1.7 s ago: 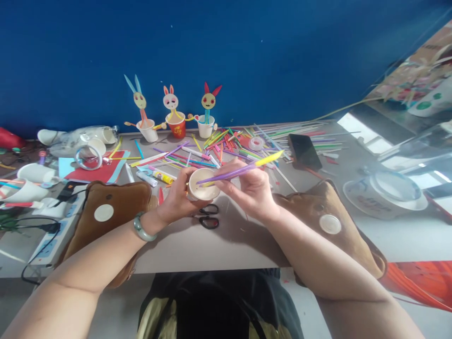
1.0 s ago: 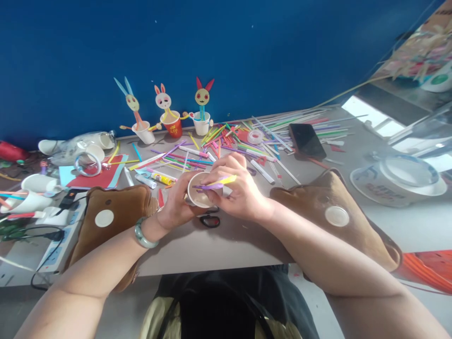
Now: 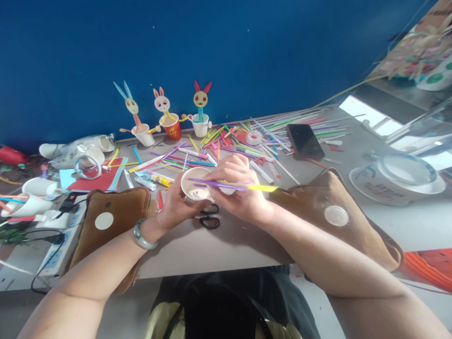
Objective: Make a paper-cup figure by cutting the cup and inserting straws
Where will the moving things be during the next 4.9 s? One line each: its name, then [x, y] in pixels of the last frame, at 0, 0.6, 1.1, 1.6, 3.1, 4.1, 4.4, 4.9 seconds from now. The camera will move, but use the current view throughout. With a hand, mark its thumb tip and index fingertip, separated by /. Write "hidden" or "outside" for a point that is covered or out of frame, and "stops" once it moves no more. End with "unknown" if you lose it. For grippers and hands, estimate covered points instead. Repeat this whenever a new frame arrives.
white paper cup: [196, 187] [201, 191] [199, 189] [203, 188] [199, 187] [202, 190] [200, 190] [196, 178]
purple and yellow straw bundle: [233, 186] [222, 191] [240, 205] [243, 189] [237, 187] [242, 179] [238, 175] [216, 154]
left hand: [211, 200]/[198, 175] [216, 212]/[211, 180] [213, 209]/[207, 184] [212, 205]/[207, 177] [208, 203]/[193, 170] [195, 186]/[196, 179] [190, 181]/[193, 177] [183, 175]/[185, 174]
right hand: [207, 184]/[202, 183] [202, 189]/[200, 188] [209, 190]/[205, 191] [211, 182]/[213, 186] [207, 183]/[210, 188] [204, 181]/[208, 185] [202, 180]/[207, 173] [206, 170]/[207, 173]

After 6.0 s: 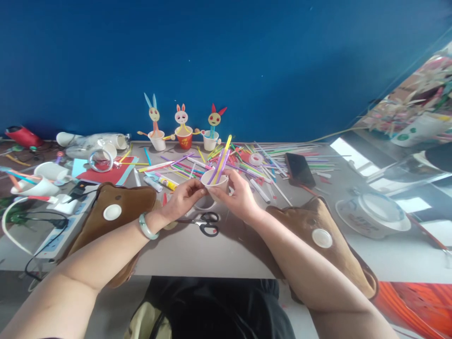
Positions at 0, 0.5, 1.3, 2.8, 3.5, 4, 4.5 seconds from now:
left hand: [207, 189]/[205, 192] [204, 191]/[202, 188] [206, 189]/[204, 189] [198, 194]/[212, 187] [196, 193]/[207, 193] stops
right hand: [211, 188]/[217, 176] [211, 187]/[219, 187] [211, 185]/[221, 188] [210, 197]/[206, 190] [208, 196]/[205, 190] [207, 197]/[206, 175] [206, 198]/[205, 177]

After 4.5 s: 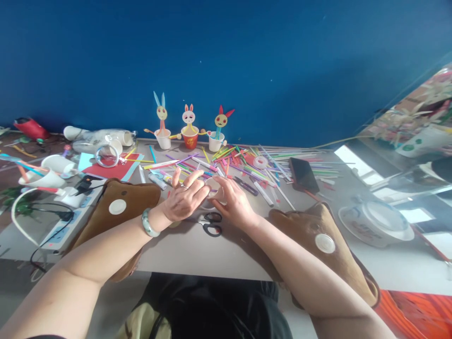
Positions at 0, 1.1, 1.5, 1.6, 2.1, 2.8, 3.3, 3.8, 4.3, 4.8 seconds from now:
white paper cup: [214, 190] [215, 196] [220, 196] [219, 196] [218, 196] [214, 195] [214, 194] [211, 200] [213, 196] [213, 193]
left hand: [202, 189]/[207, 190] [206, 194]/[212, 193] [209, 198]/[213, 200] [209, 196]/[213, 200] [206, 191]/[211, 194] [204, 188]/[209, 189] [204, 185]/[206, 188] [201, 188]/[202, 197] [201, 186]/[205, 192] [205, 187]/[206, 191]
right hand: [211, 198]/[212, 177] [212, 207]/[220, 181] [211, 211]/[227, 185] [210, 212]/[227, 186] [209, 209]/[217, 181] [206, 204]/[212, 180] [204, 203]/[212, 182] [199, 209]/[205, 187] [204, 204]/[209, 182] [203, 204]/[211, 181]

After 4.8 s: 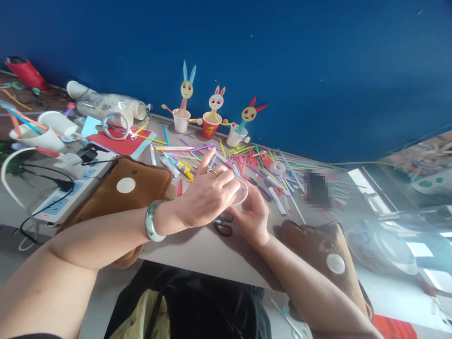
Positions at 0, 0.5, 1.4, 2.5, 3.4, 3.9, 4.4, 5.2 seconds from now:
left hand: [235, 186]/[231, 190] [233, 184]/[227, 191] [229, 186]/[224, 195] [235, 192]/[226, 201] [233, 191]/[225, 197] [228, 189]/[223, 197] [235, 194]/[228, 200] [236, 199]/[231, 198]
right hand: [224, 203]/[237, 180] [225, 204]/[236, 181] [222, 205]/[235, 180] [221, 212]/[240, 182] [247, 192]/[237, 189] [246, 190]/[243, 193] [248, 192]/[246, 196] [247, 197]/[244, 200]

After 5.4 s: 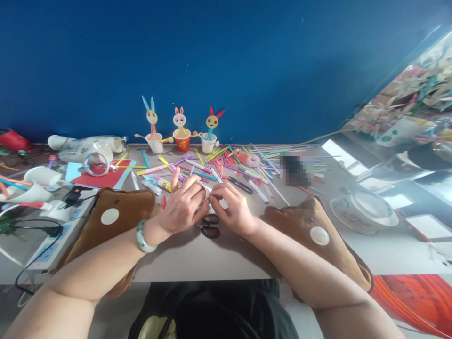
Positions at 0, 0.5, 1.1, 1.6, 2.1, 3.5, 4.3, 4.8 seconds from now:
white paper cup: [207, 195] [202, 192] [203, 189] [204, 190] [204, 190] [203, 189] [205, 189] [202, 183]
purple and yellow straw bundle: hidden [185, 162] [190, 159] [196, 159] [199, 157] [200, 158] [211, 161] [210, 162]
left hand: [206, 199]/[204, 201] [205, 199]/[203, 197] [205, 197]/[203, 198] [203, 196]/[205, 199] [203, 196]/[202, 199] [203, 198]/[206, 199] [202, 197]/[200, 198] [202, 194]/[187, 156]

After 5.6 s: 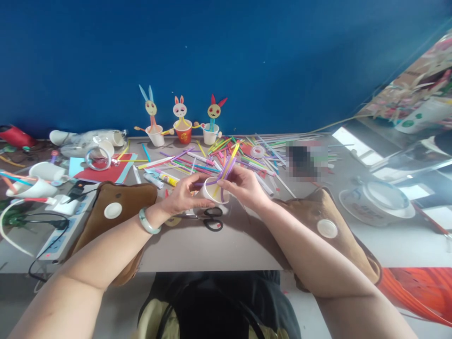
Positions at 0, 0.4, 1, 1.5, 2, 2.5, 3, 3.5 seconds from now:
white paper cup: [215, 192] [215, 195] [213, 196] [213, 184] [208, 180] [210, 182] stops
purple and yellow straw bundle: [227, 168] [231, 168] [233, 166] [223, 157] [208, 149] [210, 149] [208, 155] [210, 155]
left hand: [215, 205]/[214, 179] [215, 201]/[211, 174] [217, 199]/[216, 179] [214, 193]/[209, 172] [207, 180]/[198, 176] [198, 173]/[192, 179] [196, 176]/[186, 179] [188, 174]/[183, 179]
right hand: [216, 181]/[220, 178] [218, 178]/[222, 180] [217, 178]/[221, 179] [226, 168]/[226, 170] [221, 177]/[221, 177] [227, 181]/[229, 180] [232, 179]/[236, 177] [230, 175]/[237, 176]

